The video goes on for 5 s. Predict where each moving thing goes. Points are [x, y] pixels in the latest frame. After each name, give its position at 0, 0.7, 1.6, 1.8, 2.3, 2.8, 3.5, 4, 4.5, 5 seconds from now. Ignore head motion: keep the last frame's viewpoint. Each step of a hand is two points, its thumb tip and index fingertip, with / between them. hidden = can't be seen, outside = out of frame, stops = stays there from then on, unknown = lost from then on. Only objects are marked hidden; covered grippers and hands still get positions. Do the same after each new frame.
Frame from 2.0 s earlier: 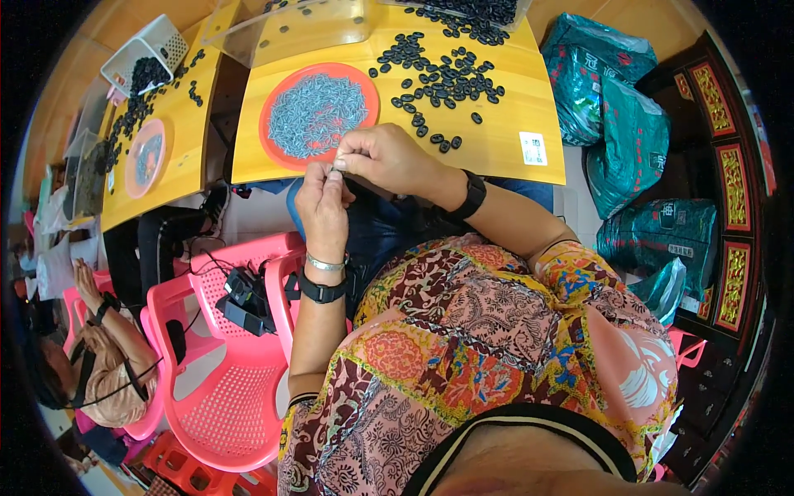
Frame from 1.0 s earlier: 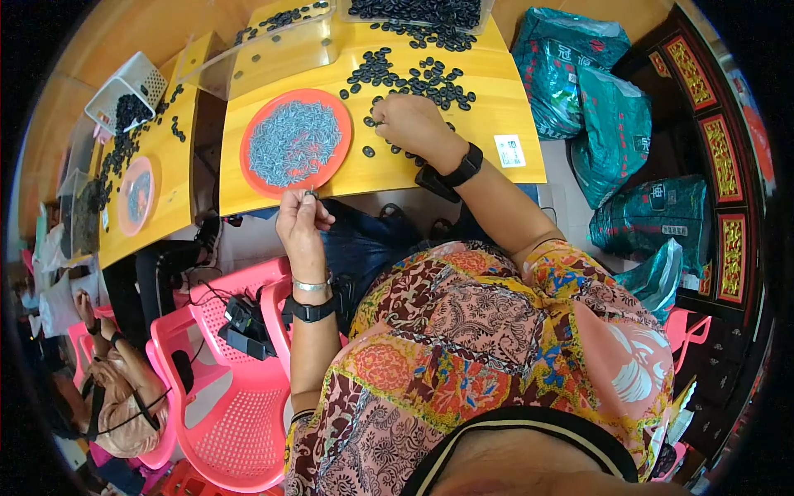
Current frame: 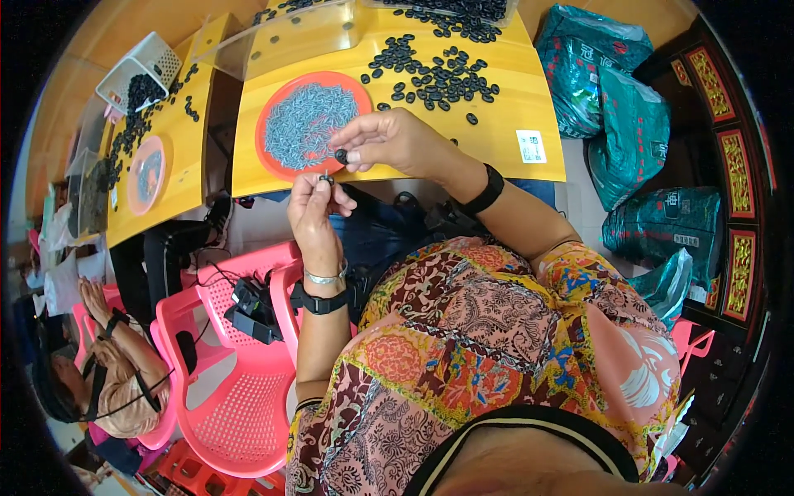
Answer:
black oval cord-lock shell: [341, 156] [342, 167] [334, 164] [332, 165] [331, 165] [333, 168] [332, 173] [334, 172] [328, 184] [331, 183]
left hand: [320, 178]/[327, 182] [315, 180]/[326, 178] [322, 180]/[328, 182] [323, 180]/[329, 182] [324, 179]/[330, 183] [328, 181]/[334, 187] [324, 181]/[331, 185] [328, 182]/[329, 177] [327, 194]/[319, 182] [332, 195]/[320, 182]
right hand: [350, 157]/[334, 146] [342, 173]/[338, 167] [344, 160]/[338, 158] [342, 162]/[336, 159] [343, 167]/[332, 159] [344, 168]/[335, 162] [340, 187]/[331, 172] [345, 183]/[330, 166] [342, 190]/[325, 176] [343, 190]/[324, 176]

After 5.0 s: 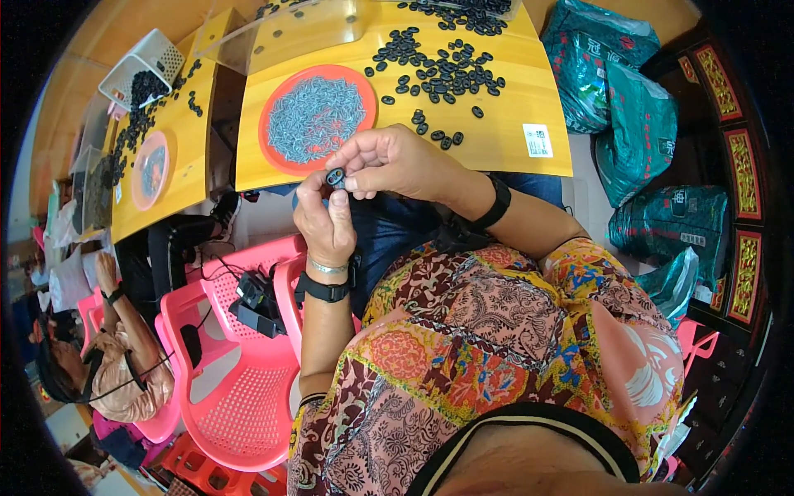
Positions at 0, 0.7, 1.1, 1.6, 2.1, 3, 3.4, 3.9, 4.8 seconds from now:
black oval cord-lock shell: [335, 177] [332, 187] [321, 146] hidden hidden hidden hidden hidden hidden
left hand: [336, 189]/[325, 176] [330, 192]/[324, 180] [332, 179]/[322, 166] [341, 173]/[327, 158] [346, 174]/[337, 164] [356, 176]/[351, 168] [357, 177]/[353, 172] stops
right hand: [348, 185]/[329, 170] [342, 189]/[328, 185] [329, 137]/[317, 131] [359, 36]/[354, 28] [397, 71]/[396, 71] [418, 67]/[417, 71] [419, 76]/[412, 72] [423, 110]/[411, 111] [421, 99]/[419, 101]

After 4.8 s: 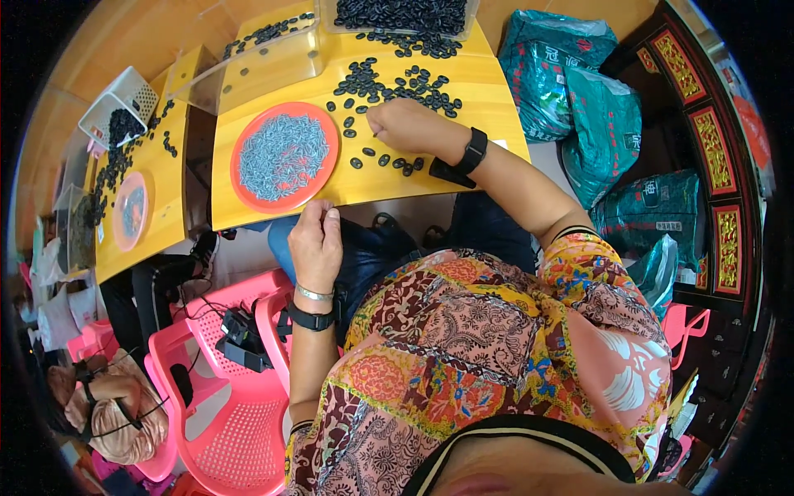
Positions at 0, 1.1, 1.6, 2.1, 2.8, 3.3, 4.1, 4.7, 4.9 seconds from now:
small black plastic plunger: hidden [318, 203] [296, 204] [295, 204] [292, 205] [299, 204] [302, 206] [310, 205] [302, 205]
small metal spring: hidden hidden hidden [289, 156] [290, 175] [298, 199] [301, 202] [311, 200] [302, 201]
left hand: [332, 212]/[328, 210] [314, 206]/[323, 209] [293, 205]/[300, 209] [292, 206]/[299, 210] [290, 206]/[297, 210] [299, 207]/[306, 214] [303, 208]/[311, 214] [306, 207]/[314, 210] [298, 205]/[305, 209]
right hand: [383, 129]/[382, 131] [324, 201]/[323, 199] [298, 163]/[299, 161] [291, 154]/[297, 154] [292, 172]/[293, 172] [307, 198]/[309, 193] [310, 200]/[313, 197] [324, 190]/[321, 188] [369, 133]/[370, 129]

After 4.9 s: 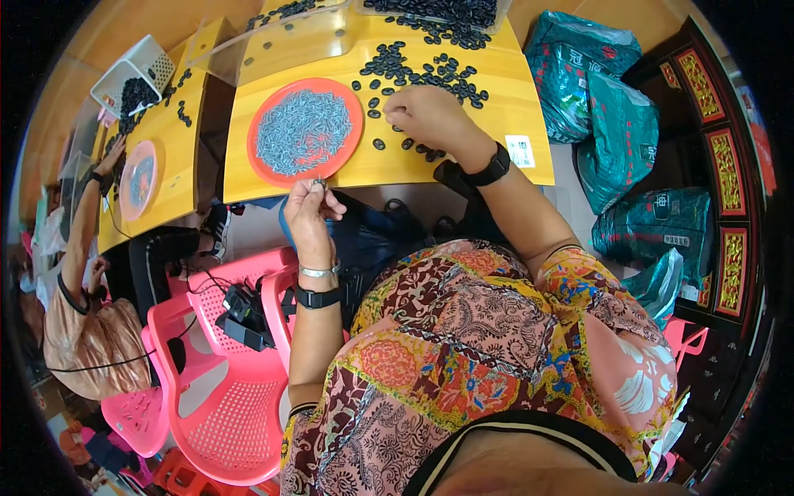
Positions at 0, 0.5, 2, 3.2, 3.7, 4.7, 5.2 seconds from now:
small black plastic plunger: [319, 182] [313, 184] hidden [333, 184] [335, 185] [331, 184] hidden
black oval cord-lock shell: [397, 128] [394, 117] [334, 168] [338, 172] [341, 173] [330, 176] [331, 181]
right hand: [393, 116]/[394, 112] [398, 118]/[398, 111] [342, 168]/[330, 162] [345, 170]/[337, 168] [347, 171]/[338, 169] [344, 187]/[324, 173] [341, 193]/[318, 176]

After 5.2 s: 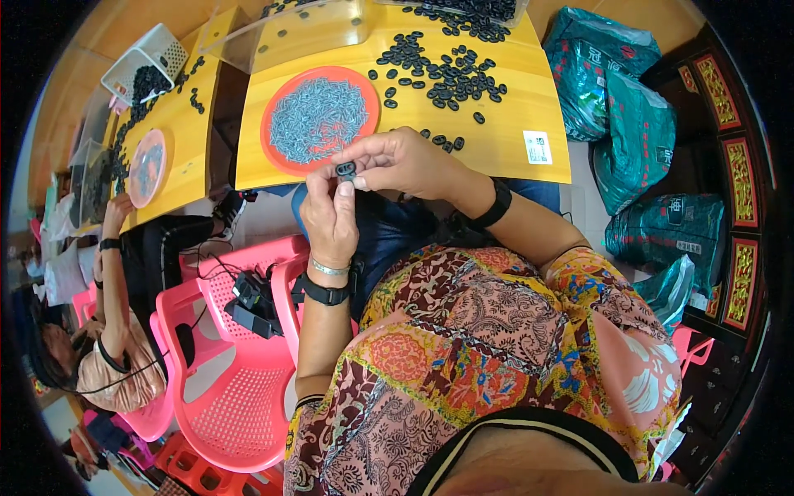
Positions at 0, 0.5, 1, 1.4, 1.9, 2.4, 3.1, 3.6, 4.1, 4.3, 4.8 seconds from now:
black oval cord-lock shell: [346, 169] [343, 176] [343, 183] [337, 188] [348, 174] [339, 167] [371, 161] hidden hidden hidden hidden
left hand: [344, 182]/[336, 171] [342, 188]/[332, 174] [343, 195]/[330, 178] [339, 197]/[326, 182] [355, 184]/[344, 177] [347, 179]/[338, 176] [371, 173]/[371, 171] [375, 185]/[371, 188] [354, 191]/[356, 199] [353, 195]/[355, 203] [352, 201]/[356, 209]
right hand: [356, 181]/[333, 164] [359, 189]/[333, 170] [361, 194]/[332, 177] [353, 201]/[327, 184] [360, 179]/[342, 169] [356, 159]/[337, 157] [380, 158]/[375, 161] outside [393, 98]/[387, 87] [389, 101]/[384, 95] [424, 111]/[422, 103]

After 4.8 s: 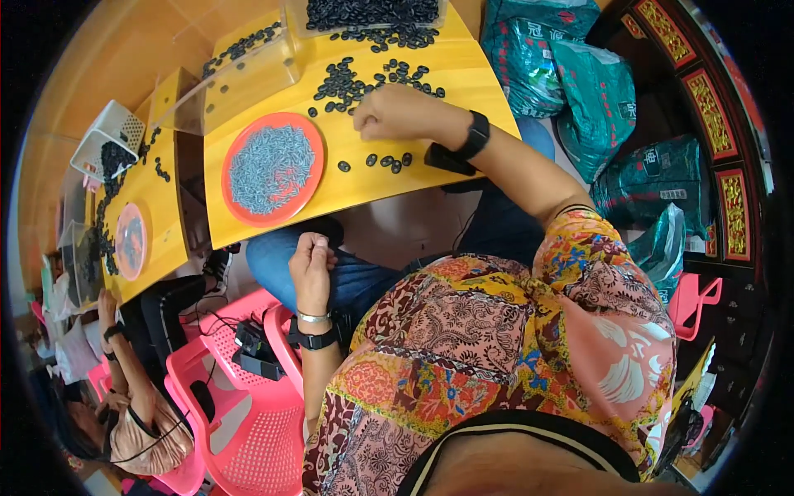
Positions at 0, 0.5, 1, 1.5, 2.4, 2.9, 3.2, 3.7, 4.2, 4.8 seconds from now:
left hand: [320, 237]/[327, 244] [319, 244]/[327, 247] [320, 247]/[328, 250] [323, 248]/[330, 251] [319, 244]/[329, 247] [304, 254]/[323, 232] [300, 248]/[312, 245] [296, 246]/[305, 249] [306, 249]/[312, 251] [296, 251]/[302, 252]
right hand: [369, 134]/[367, 126] [382, 129]/[376, 121] [391, 72]/[386, 67] [392, 72]/[387, 67] [332, 139]/[326, 138] [318, 258]/[316, 260] [318, 252]/[312, 250] [313, 243]/[315, 241] [307, 237]/[309, 235] [288, 171]/[286, 168]

